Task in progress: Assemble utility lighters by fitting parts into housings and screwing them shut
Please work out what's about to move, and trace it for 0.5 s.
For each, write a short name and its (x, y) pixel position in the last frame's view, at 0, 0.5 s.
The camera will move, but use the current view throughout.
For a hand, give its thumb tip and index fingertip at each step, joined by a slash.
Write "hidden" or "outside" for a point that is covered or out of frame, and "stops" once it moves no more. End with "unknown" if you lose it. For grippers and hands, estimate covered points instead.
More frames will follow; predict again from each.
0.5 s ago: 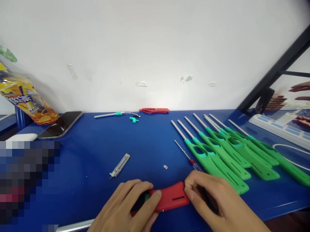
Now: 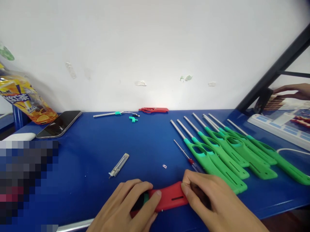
right hand: (182, 181)/(193, 202) (191, 178)/(194, 196)

